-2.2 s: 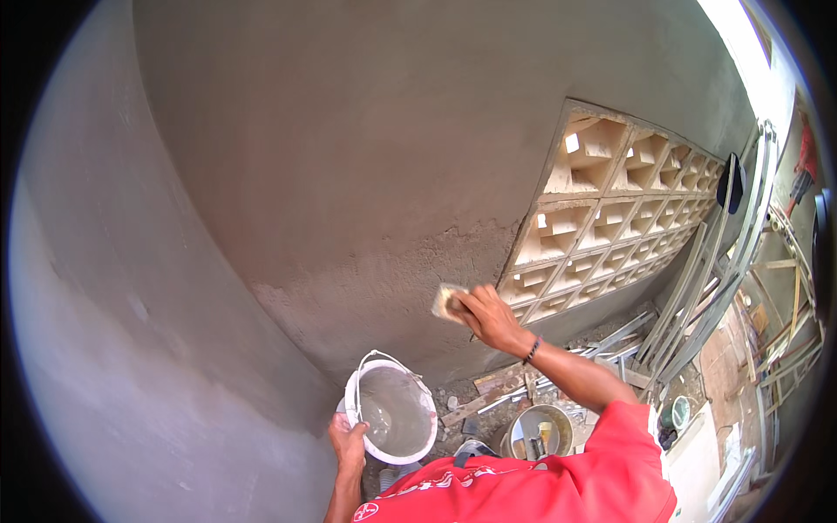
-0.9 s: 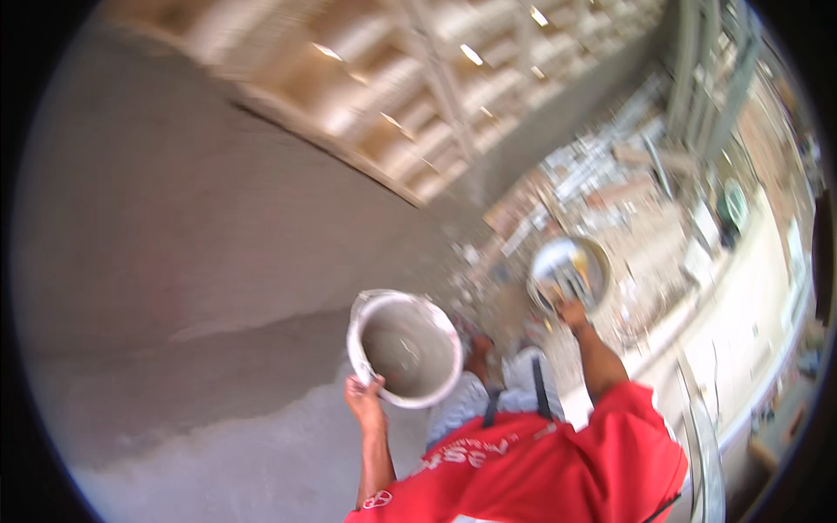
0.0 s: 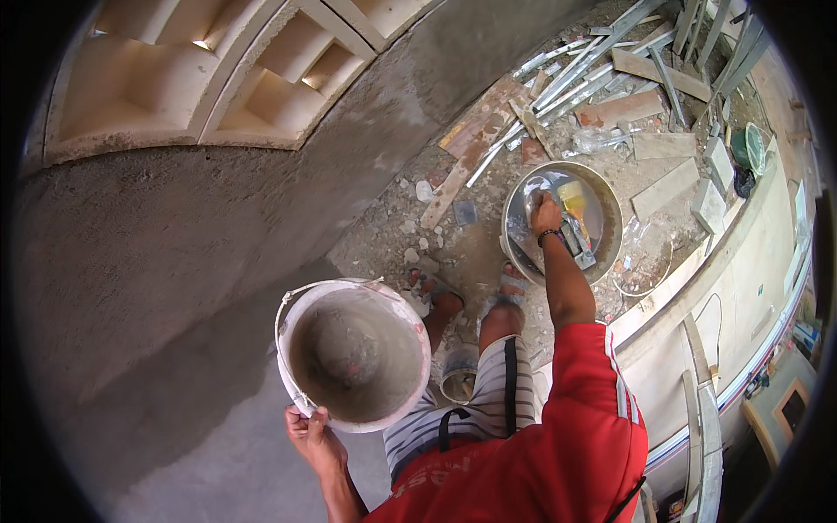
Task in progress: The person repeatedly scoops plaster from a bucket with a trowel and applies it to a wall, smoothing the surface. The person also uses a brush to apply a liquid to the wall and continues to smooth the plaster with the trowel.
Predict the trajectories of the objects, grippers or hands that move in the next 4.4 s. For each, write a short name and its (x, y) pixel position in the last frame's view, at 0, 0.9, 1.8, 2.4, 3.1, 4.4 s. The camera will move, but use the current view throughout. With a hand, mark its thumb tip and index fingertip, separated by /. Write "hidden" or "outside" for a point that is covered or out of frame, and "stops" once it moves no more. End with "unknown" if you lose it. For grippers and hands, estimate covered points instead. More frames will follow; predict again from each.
white plaster bucket: (354, 354) (257, 439) (237, 458) (257, 435) (211, 522) outside
rectangular plastering trowel: (536, 199) hidden hidden hidden hidden (231, 493)
left hand: (321, 409)/(309, 413) (272, 466)/(250, 445) (257, 479)/(242, 462) (274, 453)/(262, 443) outside outside

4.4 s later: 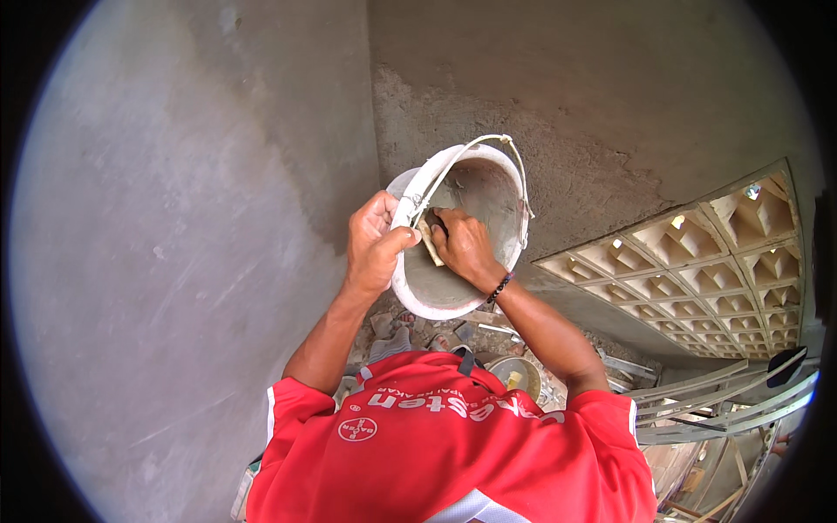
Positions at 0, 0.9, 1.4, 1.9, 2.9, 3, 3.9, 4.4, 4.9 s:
white plaster bucket: (458, 230) (457, 242) (458, 226) (446, 204) (444, 202) stops
rectangular plastering trowel: (432, 237) (425, 256) (477, 255) (739, 110) hidden hidden hidden hidden hidden
left hand: (414, 232)/(407, 219) (424, 236)/(417, 224) (401, 218)/(391, 205) (382, 199)/(368, 184) (385, 214)/(396, 189) (385, 214)/(396, 188) (384, 206)/(396, 182) (386, 206)/(399, 180) (388, 207)/(403, 180)
right hand: (440, 227)/(440, 214) (432, 244)/(432, 233) (492, 245)/(471, 231) (769, 137)/(744, 82) unknown

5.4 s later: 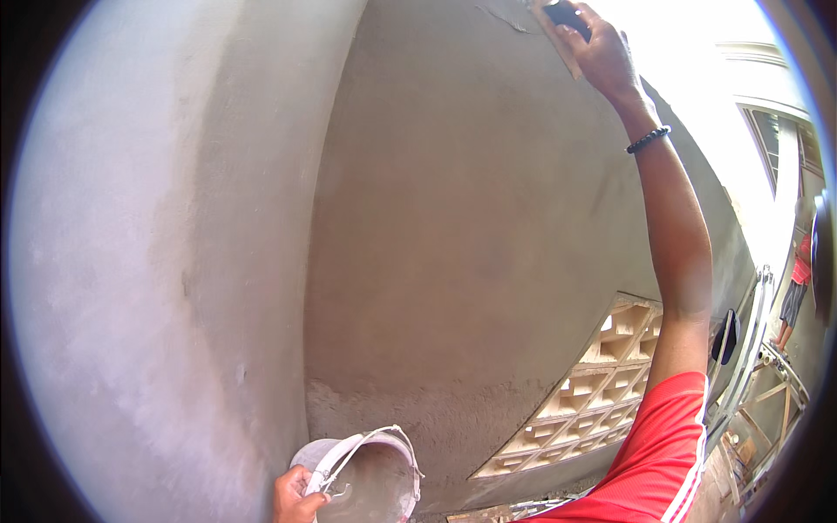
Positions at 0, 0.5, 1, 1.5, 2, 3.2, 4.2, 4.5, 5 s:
rectangular plastering trowel: (560, 30) (609, 51) (519, 67) (446, 81) (435, 78) (540, 115) (514, 60) (586, 70) (535, 129)
right hand: (554, 27)/(567, 27) (612, 36)/(625, 31) (532, 60)/(535, 36) (469, 61)/(466, 39) (458, 53)/(451, 32) (556, 96)/(550, 74) (519, 61)/(518, 40) (584, 72)/(584, 55) (556, 128)/(550, 109)

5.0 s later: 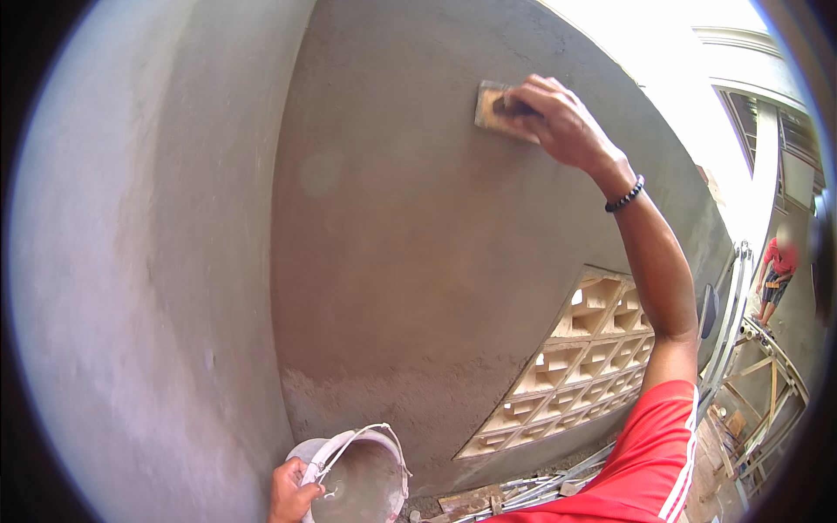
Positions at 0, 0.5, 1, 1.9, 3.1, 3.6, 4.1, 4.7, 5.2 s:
rectangular plastering trowel: (506, 111) (544, 32) (451, 26) (600, 48) outside (583, 64) (560, 32) (430, 32) (409, 32)
left hand: (323, 489)/(313, 479) (321, 486)/(318, 469) (317, 484)/(319, 461) (316, 484)/(320, 461) (327, 480)/(317, 474) stops
right hand: (529, 110)/(522, 92) (550, 18)/(562, 27) (462, 18)/(467, 17) (593, 39)/(602, 38) outside (590, 71)/(585, 54) (554, 33)/(561, 21) (445, 28)/(445, 14) (429, 21)/(427, 9)

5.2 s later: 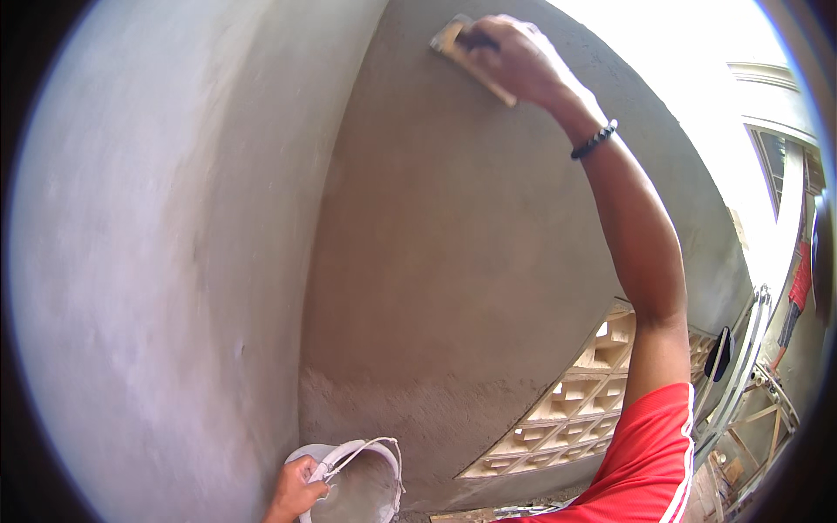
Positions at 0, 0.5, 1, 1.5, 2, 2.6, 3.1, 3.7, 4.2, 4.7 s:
white plaster bucket: (348, 485) (353, 481) (353, 484) (358, 491) (379, 497) (384, 497) (400, 508) (414, 519) (404, 519) (395, 518)
rectangular plastering trowel: (471, 55) (493, 20) (644, 103) (604, 59) (570, 42) (464, 389) (465, 477) (416, 505) (377, 507) (364, 521)
left hand: (329, 488)/(318, 479) (321, 486)/(320, 465) (317, 489)/(323, 465) (329, 493)/(320, 480) (341, 502)/(331, 493) (345, 501)/(333, 497) (355, 510)/(343, 502) (373, 518)/(363, 510) stops
right hand: (492, 47)/(489, 33) (471, 24)/(477, 10) (637, 96)/(643, 88) (604, 43)/(615, 48) (551, 12)/(547, 12) (471, 389)/(458, 366) (475, 464)/(455, 454) (419, 504)/(411, 491) (384, 504)/(377, 494) (366, 515)/(354, 509)

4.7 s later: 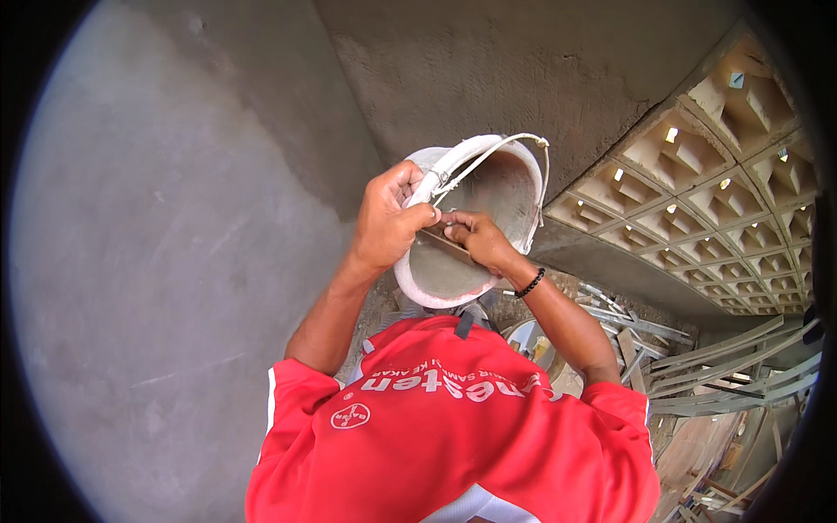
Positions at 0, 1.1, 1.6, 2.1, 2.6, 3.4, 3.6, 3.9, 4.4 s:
white plaster bucket: (467, 221) (418, 150) (375, 156) (383, 145) (379, 136) (379, 136) (377, 137) (380, 135) (379, 131)
rectangular plastering trowel: (445, 241) (566, 48) hidden hidden hidden hidden hidden hidden hidden
left hand: (435, 213)/(426, 199) (345, 153)/(327, 141) (314, 158)/(300, 145) (325, 152)/(318, 135) (317, 153)/(323, 127) (313, 149)/(321, 125) (314, 149)/(323, 123) (315, 152)/(327, 125) (318, 149)/(330, 123)
right hand: (447, 232)/(438, 224) (596, 74)/(562, 38) unknown

